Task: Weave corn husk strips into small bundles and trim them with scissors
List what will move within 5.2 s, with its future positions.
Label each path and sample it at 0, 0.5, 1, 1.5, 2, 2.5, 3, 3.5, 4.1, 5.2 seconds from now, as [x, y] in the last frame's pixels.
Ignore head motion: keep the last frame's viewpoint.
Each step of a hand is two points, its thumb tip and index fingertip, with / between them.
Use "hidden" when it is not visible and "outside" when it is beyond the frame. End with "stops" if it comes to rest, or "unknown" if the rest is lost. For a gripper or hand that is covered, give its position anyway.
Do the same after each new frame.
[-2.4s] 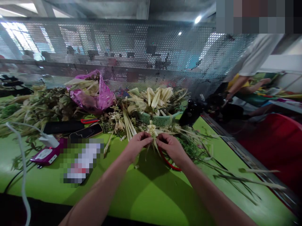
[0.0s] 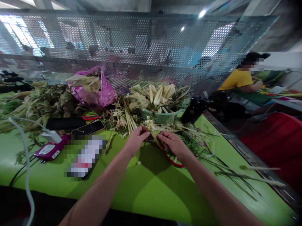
small woven corn husk bundle: [151, 129] [151, 130] [156, 133] [157, 134] [156, 133] [156, 133] [156, 133] [153, 132] stops
left hand: [151, 133]/[149, 133] [152, 134]/[147, 132] [154, 141]/[153, 138] [154, 143]/[155, 141] [156, 141]/[155, 140] [154, 138]/[154, 139] [156, 136]/[155, 132] [153, 133]/[150, 130] [155, 133]/[151, 131] [153, 131]/[149, 134]
right hand: [157, 134]/[160, 141] [156, 137]/[158, 144] [160, 134]/[159, 132] [161, 134]/[161, 137] [160, 134]/[161, 137] [160, 134]/[160, 136] [159, 135]/[160, 138] [156, 139]/[156, 139] [155, 137]/[158, 139] [156, 137]/[155, 136]

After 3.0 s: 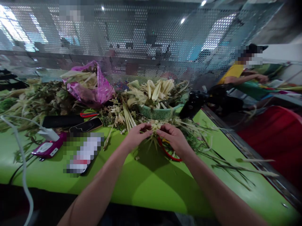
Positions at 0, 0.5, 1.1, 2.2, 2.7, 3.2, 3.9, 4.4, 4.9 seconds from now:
left hand: [154, 132]/[153, 128] [152, 129]/[149, 125] [153, 129]/[149, 127] [151, 127]/[148, 130] [152, 128]/[149, 130] [154, 129]/[151, 131] [152, 127]/[148, 131] [155, 129]/[153, 128] [159, 136]/[153, 128]

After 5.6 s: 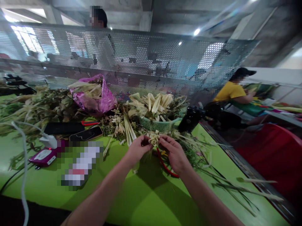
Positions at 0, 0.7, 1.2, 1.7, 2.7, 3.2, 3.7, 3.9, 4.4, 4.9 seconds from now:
small woven corn husk bundle: [153, 140] [151, 142] [150, 143] [137, 138] [142, 135] [141, 137] [113, 114] [109, 102] hidden hidden
scissors with red and yellow handles: [168, 164] [168, 164] [168, 164] [168, 164] [168, 164] [168, 164] [168, 164] [168, 164] [169, 163] [182, 162]
right hand: [159, 139]/[158, 138] [138, 146]/[138, 139] [86, 176]/[80, 178] [134, 142]/[138, 135] [143, 144]/[145, 141] [147, 147]/[147, 147] [151, 138]/[148, 136] [152, 140]/[149, 138] [167, 160]/[161, 152] [144, 140]/[143, 140]

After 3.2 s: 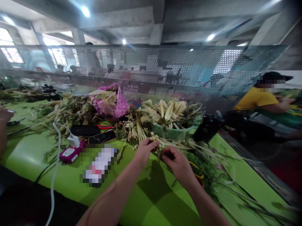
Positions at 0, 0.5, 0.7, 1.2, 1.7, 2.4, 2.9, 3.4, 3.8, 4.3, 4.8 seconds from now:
small woven corn husk bundle: [156, 144] [130, 120] [126, 109] hidden hidden hidden hidden hidden hidden hidden hidden
long pale corn husk strip: [142, 132] [142, 132] [142, 132] [142, 132] [143, 135] [157, 128] [173, 134] [176, 135] [178, 134] [181, 132] [183, 133]
scissors with red and yellow handles: [193, 173] [193, 173] [193, 173] [184, 174] [197, 172] stops
left hand: [160, 141]/[158, 144] [137, 121]/[134, 122] [132, 108]/[129, 110] [138, 128]/[136, 124] [140, 140]/[137, 136] [164, 145]/[161, 147] [168, 152]/[167, 154] [169, 152]/[169, 155] [169, 152]/[169, 155] [166, 150]/[165, 152] [165, 148]/[163, 150]
right hand: [162, 155]/[162, 154] [166, 145]/[163, 143] [167, 148]/[164, 145] [184, 171]/[176, 162] [158, 147]/[157, 147] [168, 150]/[172, 155] [172, 152]/[172, 153] [173, 153]/[173, 153] [172, 153]/[171, 152] stops

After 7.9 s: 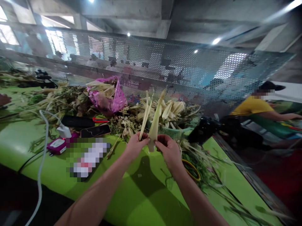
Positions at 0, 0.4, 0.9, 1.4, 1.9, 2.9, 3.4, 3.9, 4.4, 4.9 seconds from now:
long pale corn husk strip: [145, 117] [150, 119] [151, 120] [149, 119] [152, 119] [149, 118] [133, 116] [139, 118] [149, 123] [142, 121]
long pale corn husk strip: [155, 122] [155, 124] [155, 124] [155, 123] [158, 124] [158, 122] [158, 131] [146, 120] [159, 125] [156, 127]
left hand: [151, 139]/[148, 139] [152, 140]/[151, 140] [153, 140]/[153, 140] [152, 140]/[150, 140] [152, 140]/[151, 139] [150, 139]/[149, 139] [140, 133]/[137, 137] [146, 134]/[144, 138] [153, 143]/[153, 146] [152, 139]/[152, 143]

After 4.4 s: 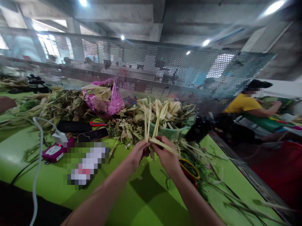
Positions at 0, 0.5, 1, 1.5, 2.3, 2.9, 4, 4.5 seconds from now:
long pale corn husk strip: [147, 124] [140, 123] [149, 127] [148, 126] [149, 124] [148, 124] [126, 122] [138, 121]
long pale corn husk strip: [157, 126] [154, 128] [161, 126] [161, 126] [160, 127] [159, 129] [151, 135] [150, 123]
left hand: [152, 144]/[151, 148] [150, 140]/[151, 144] [155, 144]/[155, 148] [154, 146]/[153, 148] [154, 144]/[155, 145] [154, 146]/[155, 145] [141, 135]/[136, 138] [150, 139]/[148, 142]
right hand: [152, 144]/[153, 141] [154, 144]/[159, 139] [156, 143]/[158, 146] [157, 142]/[157, 144] [155, 145]/[156, 146] [154, 146]/[157, 147] unknown

